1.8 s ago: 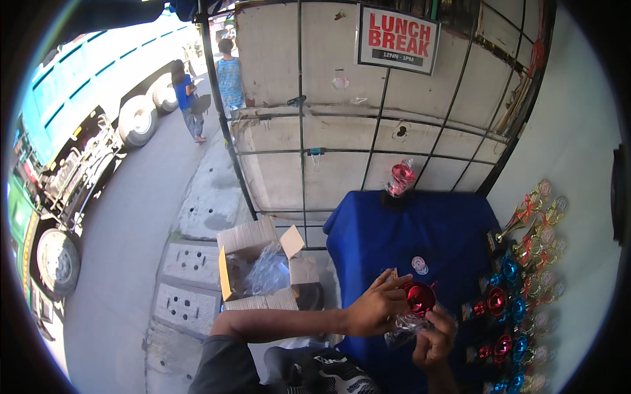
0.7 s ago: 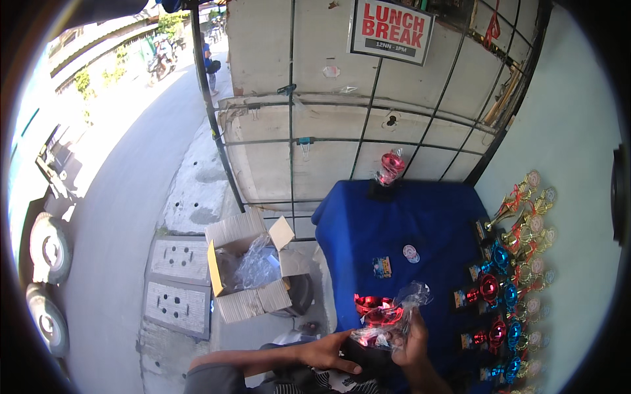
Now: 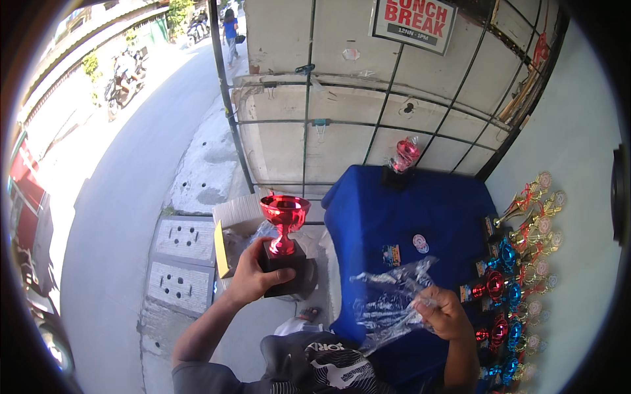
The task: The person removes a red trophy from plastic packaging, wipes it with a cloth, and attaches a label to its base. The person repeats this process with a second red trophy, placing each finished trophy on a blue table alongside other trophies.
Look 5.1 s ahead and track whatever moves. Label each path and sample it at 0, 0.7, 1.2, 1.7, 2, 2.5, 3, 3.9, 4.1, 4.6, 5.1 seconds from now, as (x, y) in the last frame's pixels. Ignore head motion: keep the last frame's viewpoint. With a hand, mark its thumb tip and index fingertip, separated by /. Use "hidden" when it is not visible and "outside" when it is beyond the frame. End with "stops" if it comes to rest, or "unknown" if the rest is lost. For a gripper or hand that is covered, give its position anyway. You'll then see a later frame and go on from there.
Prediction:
red cup trophy with black base: (283, 241) (219, 293) (236, 299) (243, 294) (257, 266) (407, 296) (445, 319) (461, 270) (457, 287) (483, 309) (486, 313)
clear plastic bag: (394, 300) (288, 225) (254, 256) (257, 259) (256, 257) (254, 251) stops
dark gray cloth: hidden hidden hidden hidden hidden hidden hidden (466, 336) (469, 319) (415, 351) (434, 344)
left hand: (293, 273)/(283, 244) (239, 301)/(224, 294) (252, 306)/(245, 300) (264, 299)/(243, 293) (273, 277)/(254, 268) (397, 318)/(409, 292) (447, 349)/(458, 320) (466, 298)/(461, 273) (472, 308)/(482, 276) (472, 345)/(503, 271) (490, 339)/(521, 276)
right hand: (416, 307)/(410, 304) (282, 225)/(289, 214) (248, 279)/(239, 259) (255, 281)/(246, 264) (254, 230)/(254, 227) (428, 291)/(421, 280) (452, 368)/(464, 367) (482, 346)/(508, 327) (464, 334)/(494, 313) (483, 300)/(489, 276) (482, 295)/(489, 274)

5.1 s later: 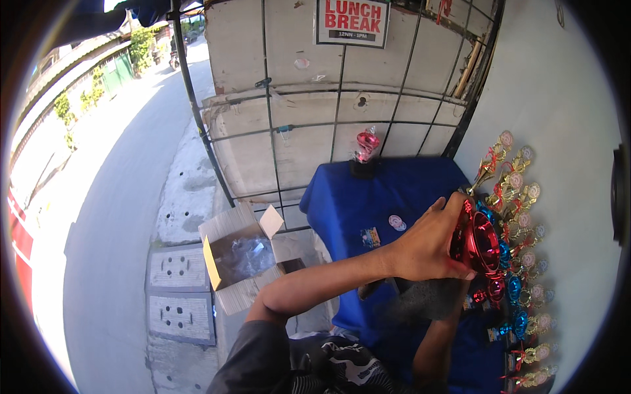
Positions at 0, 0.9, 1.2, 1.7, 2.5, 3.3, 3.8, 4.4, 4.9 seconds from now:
red cup trophy with black base: (456, 250) (431, 227) (419, 204) (423, 201) (417, 203) (408, 208) (417, 225) (390, 230) (393, 252)
dark gray cloth: (422, 298) (431, 271) (424, 276) (412, 273) (413, 266) (448, 281) (423, 294) (419, 280) (412, 282)
left hand: (471, 275)/(477, 209) (444, 233)/(446, 214) (426, 199)/(425, 197) (426, 202)/(426, 199) (424, 203)/(424, 201) (400, 208)/(403, 208) (407, 232)/(407, 232) (382, 246)/(382, 243) (374, 243)/(384, 242)
right hand: (454, 242)/(456, 223) (429, 247)/(432, 234) (410, 272)/(417, 260) (395, 278)/(403, 266) (389, 277)/(398, 275) (413, 279)/(419, 267) (403, 282)/(413, 276) (416, 257)/(424, 240) (409, 254)/(408, 238)

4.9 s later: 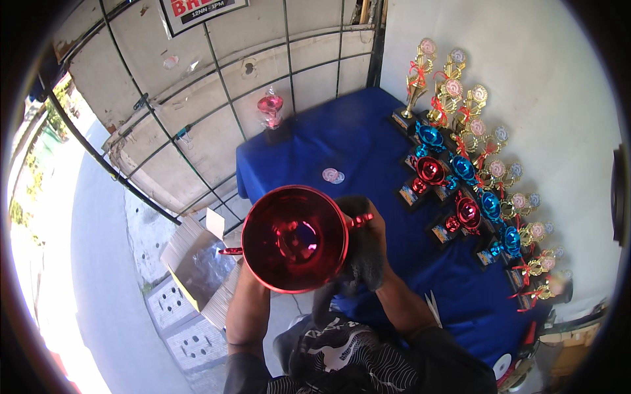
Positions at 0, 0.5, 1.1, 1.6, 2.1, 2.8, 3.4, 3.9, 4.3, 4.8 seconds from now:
red cup trophy with black base: (299, 244) (318, 221) (254, 213) (309, 199) (369, 247) (364, 249) stops
dark gray cloth: (357, 254) (362, 239) (334, 236) (357, 246) (463, 274) (412, 174) (288, 161) stops
blue and orange printed label: hidden hidden hidden hidden (309, 202) (311, 201) (313, 201) (331, 195) (344, 215) (350, 228)
left hand: (283, 233)/(303, 222) (340, 207)/(327, 186) (290, 216)/(296, 196) (303, 222)/(317, 202) (375, 255)/(377, 242) (310, 217)/(312, 199) (304, 202)/(309, 184) (325, 199)/(323, 182) (337, 217)/(339, 207) (343, 227)/(345, 218)
right hand: (342, 222)/(335, 203) (355, 209)/(364, 190) (318, 239)/(324, 200) (343, 259)/(347, 231) (469, 242)/(470, 239) (432, 139)/(429, 128) (317, 153)/(317, 150) (344, 194)/(345, 185) (354, 217)/(354, 200) (364, 232)/(356, 207)

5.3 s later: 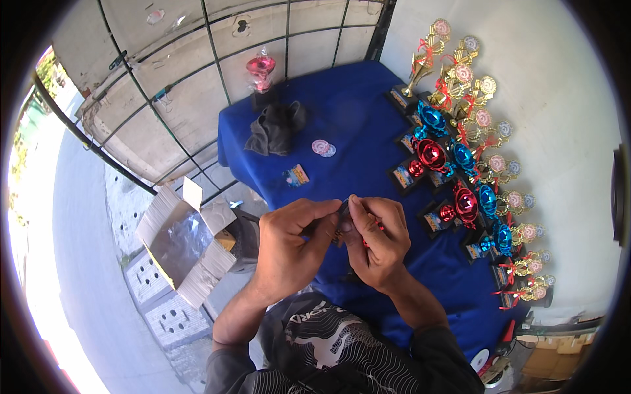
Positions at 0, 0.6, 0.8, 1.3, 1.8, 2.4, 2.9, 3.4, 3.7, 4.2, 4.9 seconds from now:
blue and orange printed label: (342, 221) (342, 225) (342, 223) (347, 224) (345, 224) (342, 227) (362, 219) (355, 222) (355, 221) (354, 224) (345, 226)
left hand: (331, 217)/(336, 206) (330, 220)/(336, 209) (329, 220)/(336, 208) (331, 218)/(338, 210) (331, 220)/(338, 211) (330, 225)/(338, 213) (338, 227)/(339, 206) (332, 229)/(341, 215) (334, 233)/(341, 217) (332, 236)/(341, 218) (330, 229)/(334, 216)
right hand: (349, 223)/(350, 195) (347, 225)/(351, 199) (347, 224)/(353, 201) (348, 226)/(354, 205) (347, 232)/(350, 206) (344, 233)/(347, 209) (365, 233)/(387, 199) (354, 228)/(360, 208) (353, 232)/(359, 206) (353, 233)/(358, 208) (345, 237)/(346, 213)

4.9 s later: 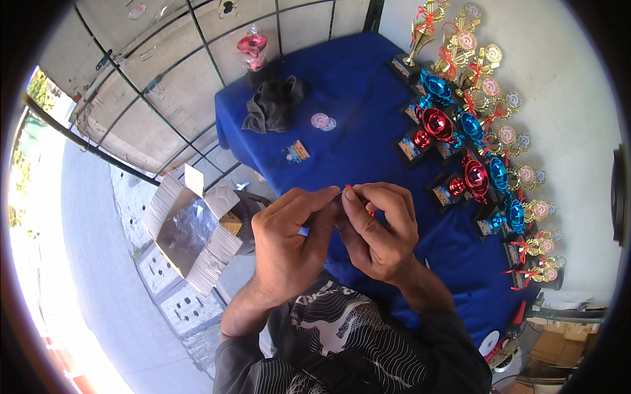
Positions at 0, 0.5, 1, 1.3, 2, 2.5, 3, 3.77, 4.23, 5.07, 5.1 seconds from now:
blue and orange printed label: (340, 203) (343, 205) (344, 205) (342, 205) (340, 207) (343, 208) (343, 208) (355, 216) (373, 227) (368, 256) (369, 257)
left hand: (328, 207)/(332, 192) (330, 208)/(335, 193) (331, 209)/(336, 194) (332, 209)/(335, 196) (331, 212)/(335, 196) (333, 212)/(337, 196) (333, 212)/(336, 198) (335, 212)/(339, 207) (199, 210)/(197, 208) (349, 264)/(351, 259) (351, 265)/(353, 260)
right hand: (346, 215)/(344, 188) (346, 215)/(348, 189) (347, 216)/(350, 190) (344, 219)/(346, 190) (342, 220)/(343, 190) (345, 220)/(348, 191) (345, 221)/(348, 190) (347, 227)/(349, 221) (384, 239)/(396, 232) (360, 291)/(376, 265) (362, 291)/(378, 265)

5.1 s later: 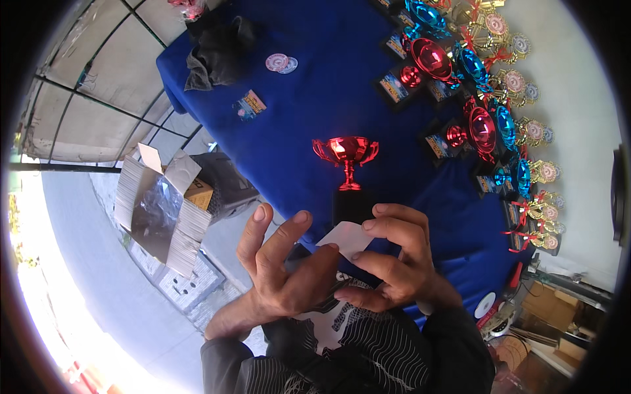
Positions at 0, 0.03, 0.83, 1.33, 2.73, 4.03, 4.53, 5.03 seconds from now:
blue and orange printed label: (346, 239) (348, 239) (354, 228) (347, 226) (349, 225) (349, 224) (347, 226) (344, 223)
left hand: (324, 248)/(324, 246) (326, 248)/(327, 246) (331, 227)/(331, 228) (327, 219)/(324, 229) (329, 215)/(324, 226) (331, 212)/(324, 216) (328, 214)/(320, 226) (351, 260)/(333, 187)
right hand: (339, 284)/(357, 253) (342, 283)/(359, 253) (367, 234)/(372, 230) (361, 223)/(367, 229) (361, 218)/(370, 226) (361, 219)/(369, 226) (359, 217)/(373, 227) (356, 212)/(375, 222)

